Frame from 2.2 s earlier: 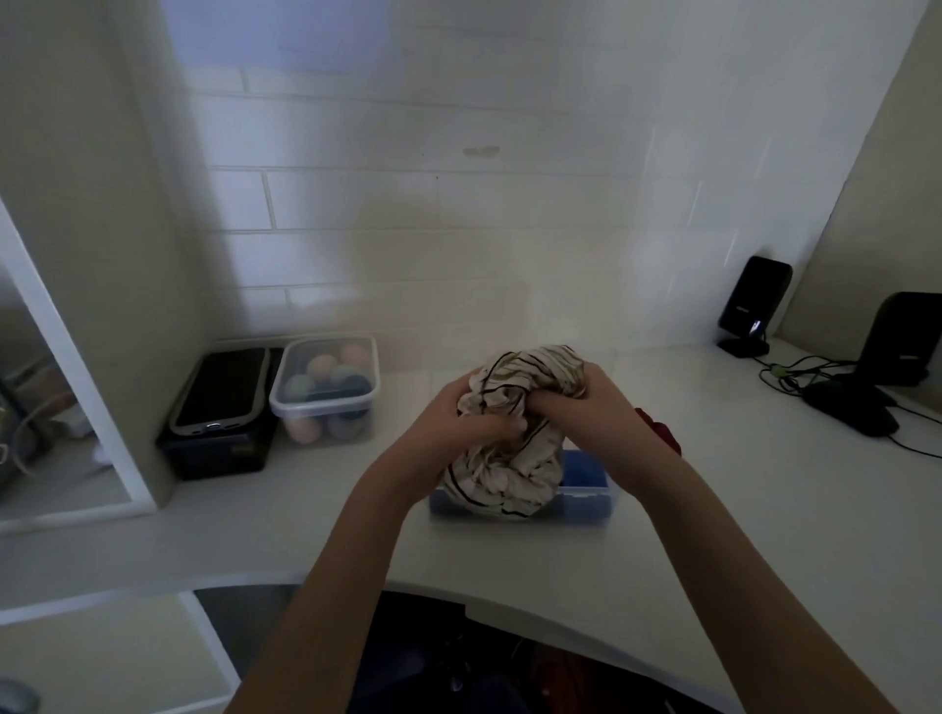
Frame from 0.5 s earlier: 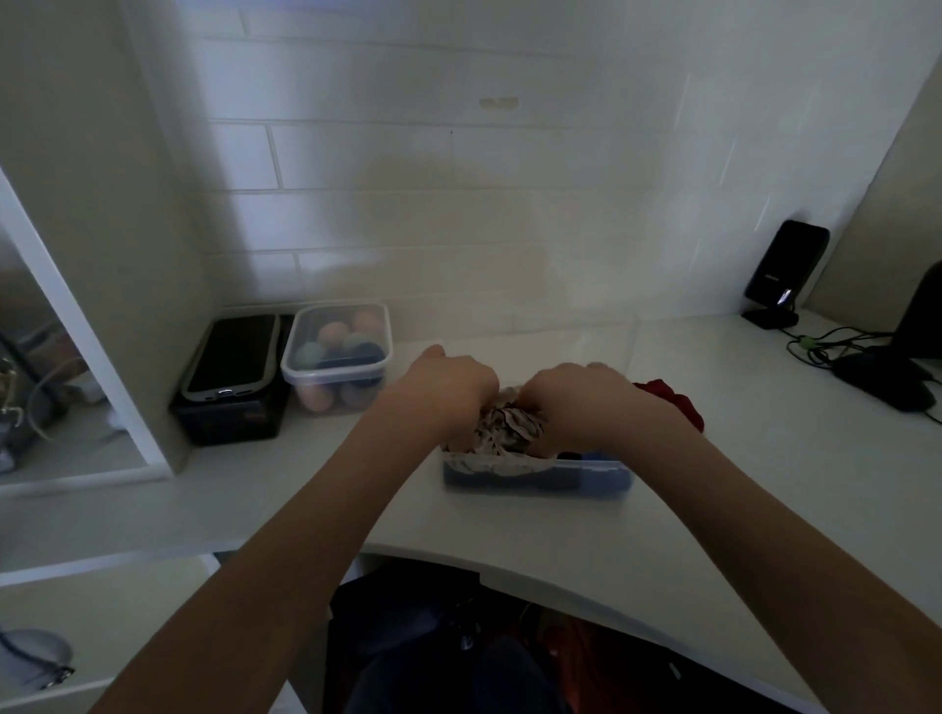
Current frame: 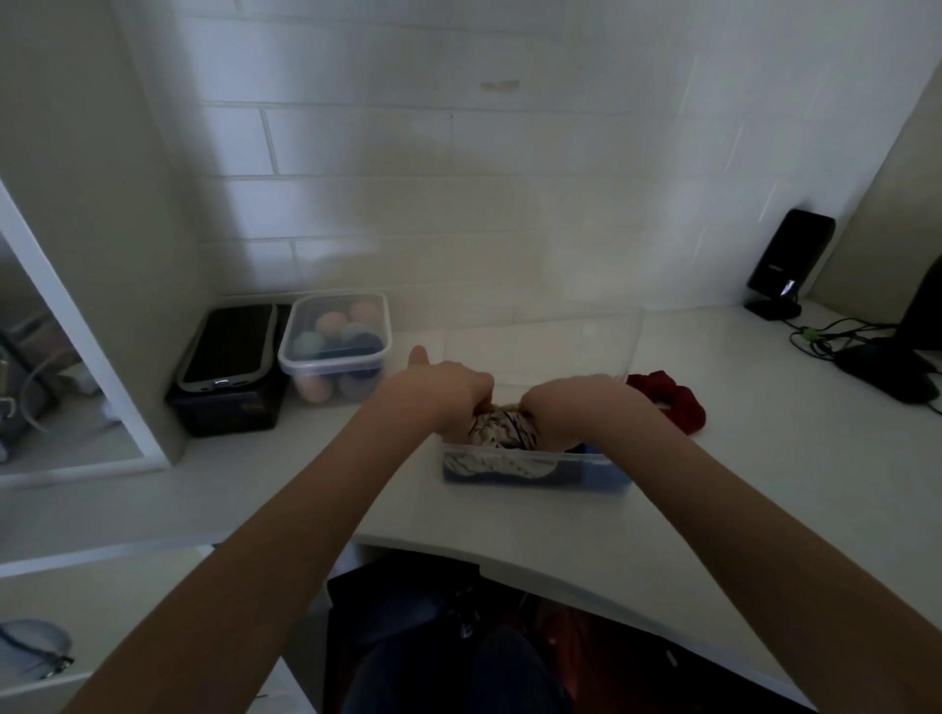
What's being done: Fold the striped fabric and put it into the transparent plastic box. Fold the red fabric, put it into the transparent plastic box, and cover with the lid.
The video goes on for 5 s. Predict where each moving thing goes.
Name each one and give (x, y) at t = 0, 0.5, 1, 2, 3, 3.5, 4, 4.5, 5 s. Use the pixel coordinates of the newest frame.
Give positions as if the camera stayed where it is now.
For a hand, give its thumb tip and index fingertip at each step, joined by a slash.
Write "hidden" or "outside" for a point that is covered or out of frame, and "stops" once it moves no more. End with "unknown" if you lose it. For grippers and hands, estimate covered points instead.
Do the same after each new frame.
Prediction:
striped fabric: (502, 440) (505, 424) (501, 432) (498, 426) (525, 456) stops
red fabric: (670, 400) (670, 400) (670, 400) (670, 400) (654, 382) (560, 385) (562, 383) (571, 373) (574, 408)
left hand: (455, 411)/(479, 398) (458, 423)/(483, 388) (456, 430)/(474, 363) (452, 409)/(476, 368) (581, 397)/(569, 342) (515, 337)/(544, 319) (561, 380)/(565, 344) (554, 382)/(548, 338) (554, 415)/(571, 390)
right hand: (534, 431)/(533, 425) (532, 412)/(523, 371) (522, 444)/(513, 416) (527, 435)/(505, 397) (672, 354)/(651, 347) (576, 397)/(591, 353) (578, 379)/(575, 361) (592, 368)/(577, 360) (585, 426)/(563, 387)

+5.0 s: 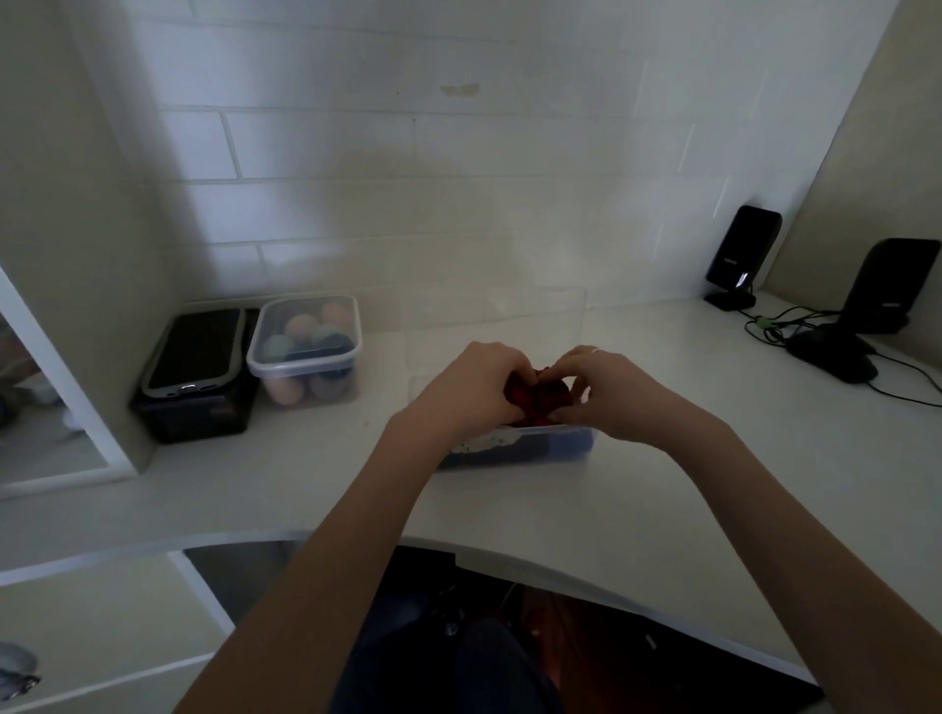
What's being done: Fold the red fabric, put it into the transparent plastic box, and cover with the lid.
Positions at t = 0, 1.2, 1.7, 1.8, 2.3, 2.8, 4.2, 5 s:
striped fabric: (489, 439) (489, 439) (489, 439) (489, 439) (489, 439) (489, 439) (489, 439) (402, 317)
red fabric: (539, 397) (555, 417) (541, 418) (543, 416) (557, 412) (542, 407) (542, 407) (434, 304)
transparent plastic box: (512, 442) (512, 442) (512, 442) (512, 442) (512, 442) (512, 442) (509, 439) (436, 339)
transparent box lid: (496, 324) (496, 324) (496, 324) (496, 324) (496, 324) (496, 324) (506, 402) (430, 312)
left hand: (521, 406)/(537, 381) (521, 414)/(526, 411) (528, 414)/(529, 408) (538, 421)/(533, 408) (418, 363)/(429, 331) (432, 355)/(425, 338) (474, 441)/(473, 402) (422, 402)/(406, 349)
right hand: (551, 415)/(530, 379) (565, 405)/(553, 383) (552, 438)/(561, 425) (551, 444)/(559, 426) (557, 402)/(540, 386) (584, 369)/(554, 358) (552, 430)/(543, 387) (485, 346)/(461, 310)

